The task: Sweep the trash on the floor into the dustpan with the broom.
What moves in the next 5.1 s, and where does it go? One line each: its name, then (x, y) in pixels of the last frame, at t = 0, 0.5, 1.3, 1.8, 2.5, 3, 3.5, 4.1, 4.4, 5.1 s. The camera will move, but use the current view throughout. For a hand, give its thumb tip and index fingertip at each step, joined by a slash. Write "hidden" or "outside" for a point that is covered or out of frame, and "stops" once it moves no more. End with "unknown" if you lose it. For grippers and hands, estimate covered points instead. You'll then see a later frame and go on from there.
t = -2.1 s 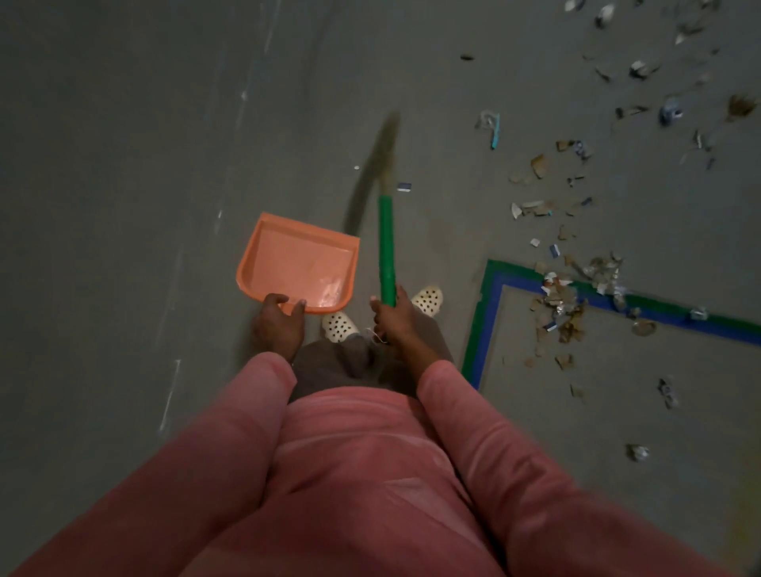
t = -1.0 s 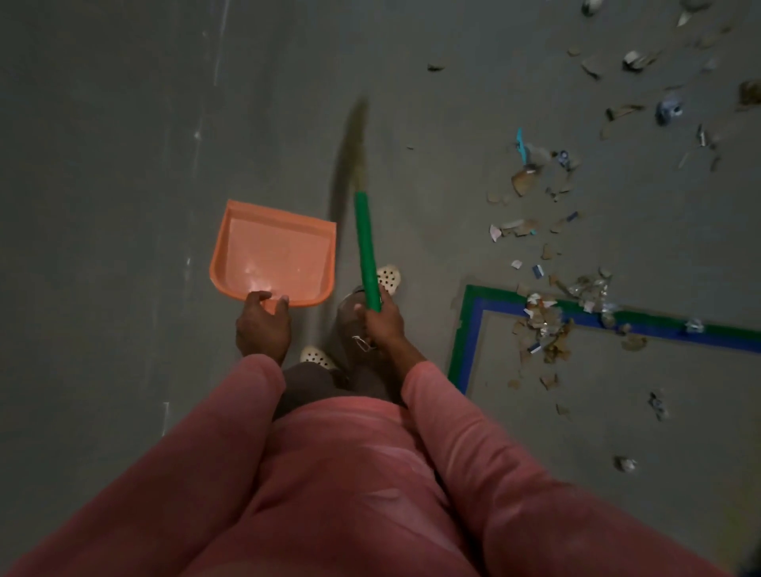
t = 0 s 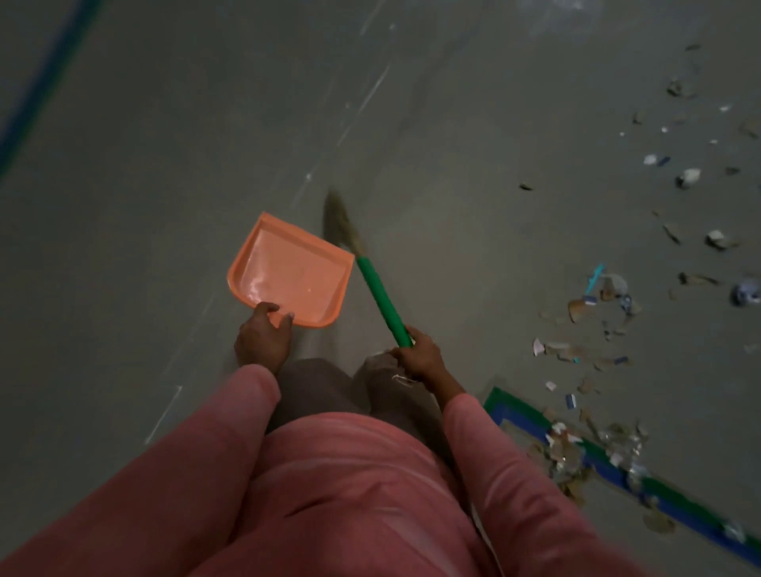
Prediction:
orange plastic dustpan: (293, 272) (277, 229) (355, 117) (444, 89) (536, 11) outside outside outside outside outside
green-handled grass broom: (373, 281) (374, 214) (420, 163) (498, 160) (553, 104) outside outside outside outside outside
left hand: (292, 316)/(279, 310) (275, 272)/(265, 267) (331, 150)/(325, 145) (416, 113)/(407, 109) (508, 39)/(495, 35) outside outside outside outside outside
right hand: (391, 351)/(400, 327) (344, 270)/(369, 270) (394, 214)/(404, 223) (482, 184)/(479, 211) (539, 153)/(535, 166) (618, 35)/(624, 49) (644, 1)/(637, 20) outside outside outside

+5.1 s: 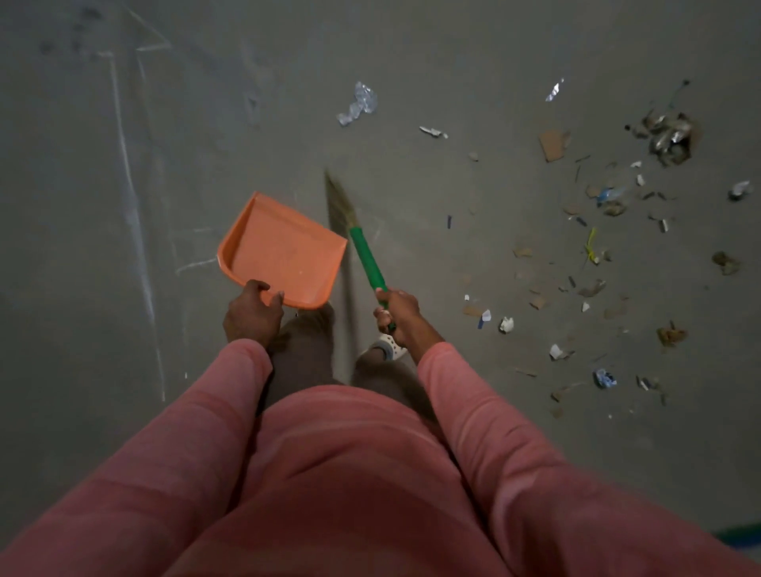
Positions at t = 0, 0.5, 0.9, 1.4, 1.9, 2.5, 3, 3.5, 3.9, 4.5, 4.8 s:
orange plastic dustpan: (283, 252) (214, 118) (182, 67) (295, 19) outside outside outside outside outside outside outside
green-handled grass broom: (363, 247) (326, 112) (247, 29) (421, 65) (406, 65) (504, 31) outside outside outside outside outside
left hand: (280, 295)/(267, 291) (214, 159)/(204, 159) (189, 100)/(183, 109) (277, 46)/(269, 51) outside outside outside outside outside outside outside
right hand: (379, 298)/(379, 296) (312, 167)/(318, 167) (264, 78)/(264, 73) (400, 96)/(404, 87) (393, 110)/(393, 109) (438, 48)/(445, 61) outside outside outside outside outside

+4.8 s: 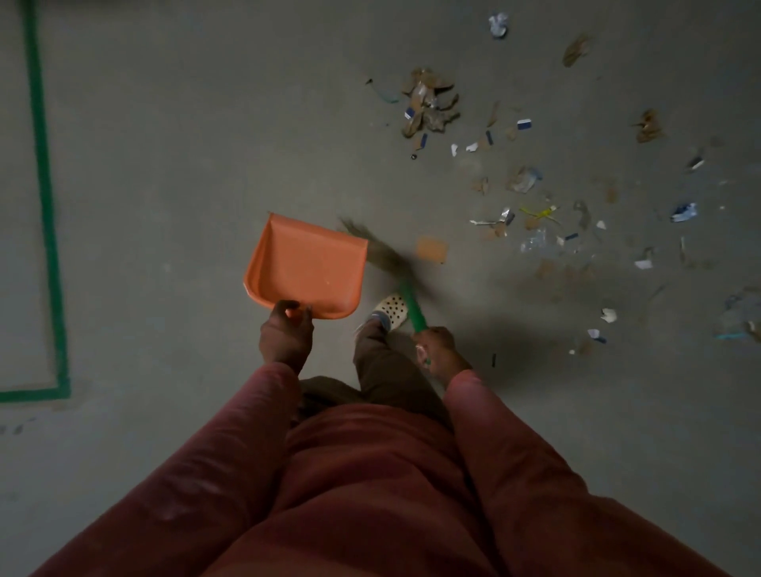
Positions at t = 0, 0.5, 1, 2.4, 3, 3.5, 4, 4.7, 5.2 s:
orange plastic dustpan: (307, 268) (311, 237) (240, 188) (272, 16) (332, 24) outside (422, 20) (432, 11) outside
green-handled grass broom: (409, 297) (446, 211) (331, 176) (338, 82) (470, 117) (435, 82) (574, 56) (578, 86) outside
left hand: (308, 308)/(297, 309) (310, 281)/(298, 281) (252, 234)/(241, 237) (261, 63)/(253, 63) (316, 64)/(305, 64) (375, 33)/(361, 32) (408, 55)/(395, 55) (420, 46)/(407, 47) (408, 17)/(392, 19)
right hand: (413, 340)/(413, 343) (414, 277)/(425, 272) (349, 245)/(359, 232) (332, 125)/(345, 124) (425, 146)/(440, 166) (436, 118)/(442, 122) (506, 89)/(518, 110) (521, 117)/(521, 126) (488, 45)/(495, 37)

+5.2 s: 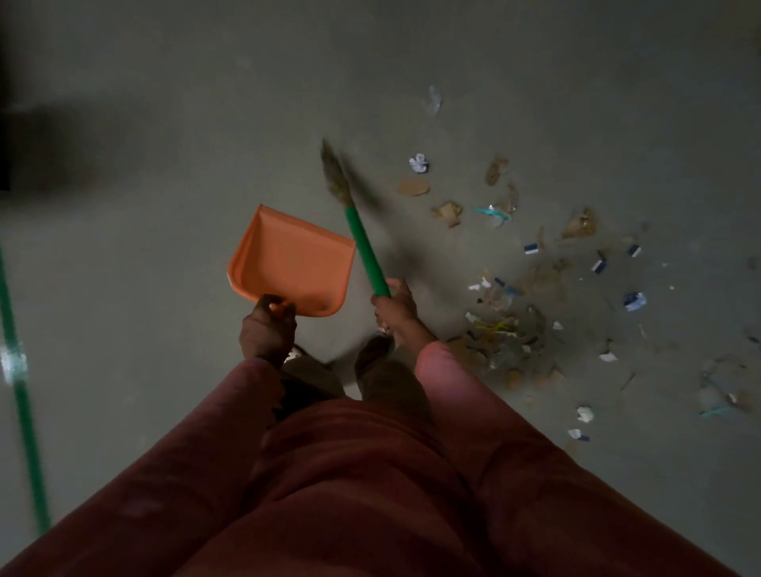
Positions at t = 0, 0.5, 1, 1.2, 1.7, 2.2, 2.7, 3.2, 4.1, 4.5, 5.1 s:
orange plastic dustpan: (293, 263) (300, 275) (293, 259) (267, 254) (127, 211) (122, 149) (196, 40) outside outside outside outside
green-handled grass broom: (360, 236) (442, 233) (429, 255) (421, 232) (206, 192) (205, 97) (333, 68) outside outside outside outside
left hand: (293, 307)/(281, 303) (302, 317)/(290, 315) (290, 303)/(280, 300) (266, 300)/(255, 296) (140, 242)/(140, 252) (123, 180)/(122, 191) (179, 69)/(174, 72) (243, 8)/(235, 15) outside outside outside
right hand: (376, 302)/(383, 286) (411, 271)/(411, 272) (415, 300)/(420, 298) (374, 277)/(394, 276) (244, 240)/(246, 224) (204, 169)/(216, 158) (287, 84)/(311, 101) (351, 37)/(342, 24) outside outside outside/(283, 20)

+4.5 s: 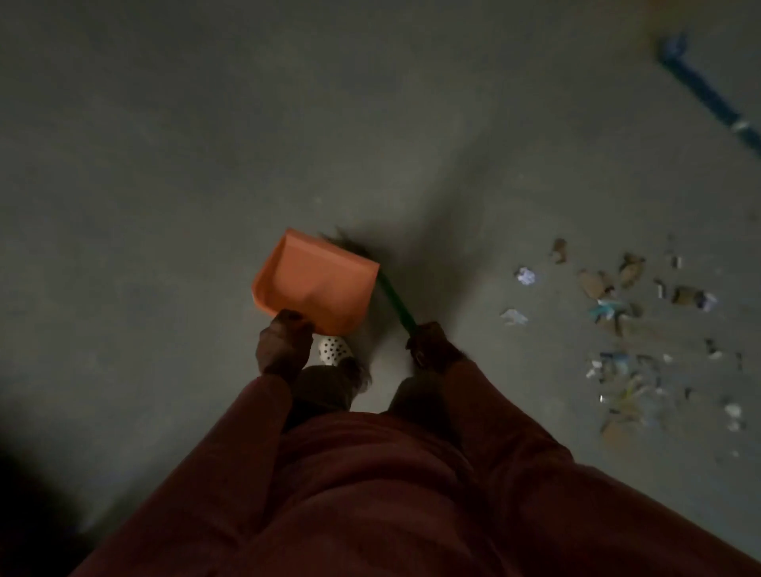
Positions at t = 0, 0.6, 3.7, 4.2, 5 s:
orange plastic dustpan: (316, 283) (420, 285) (624, 64) (634, 14) outside
green-handled grass broom: (390, 292) (456, 333) (672, 119) (682, 43) outside
left hand: (310, 321)/(302, 317) (399, 312)/(390, 308) (603, 81)/(593, 84) (619, 33)/(606, 36) outside
right hand: (415, 338)/(415, 341) (460, 385)/(462, 382) (658, 140)/(646, 155) (667, 95)/(668, 98) (744, 4)/(755, 8)

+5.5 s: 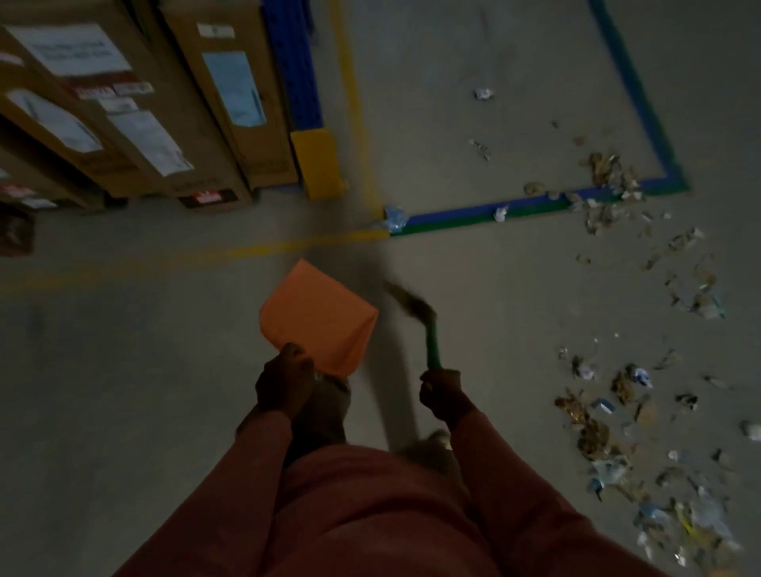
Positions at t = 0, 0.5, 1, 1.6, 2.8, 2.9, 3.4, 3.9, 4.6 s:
orange plastic dustpan: (317, 319) (286, 243) (295, 194) (342, 163) (452, 143) (452, 142) (467, 144) (487, 180) (530, 278)
green-handled grass broom: (432, 337) (359, 208) (387, 202) (407, 211) (451, 273) (441, 252) (475, 234) (454, 244) (490, 445)
left hand: (307, 358)/(306, 358) (273, 276)/(272, 280) (280, 220)/(279, 227) (322, 187)/(319, 189) (418, 139)/(419, 137) (419, 137)/(420, 134) (434, 138)/(436, 137) (452, 172)/(454, 172) (501, 268)/(499, 263)
right hand: (428, 382)/(429, 380) (354, 283)/(370, 271) (370, 235)/(380, 240) (401, 254)/(408, 256) (408, 250)/(411, 268) (410, 234)/(410, 250) (394, 238)/(416, 252) (398, 254)/(421, 264) (456, 409)/(450, 413)

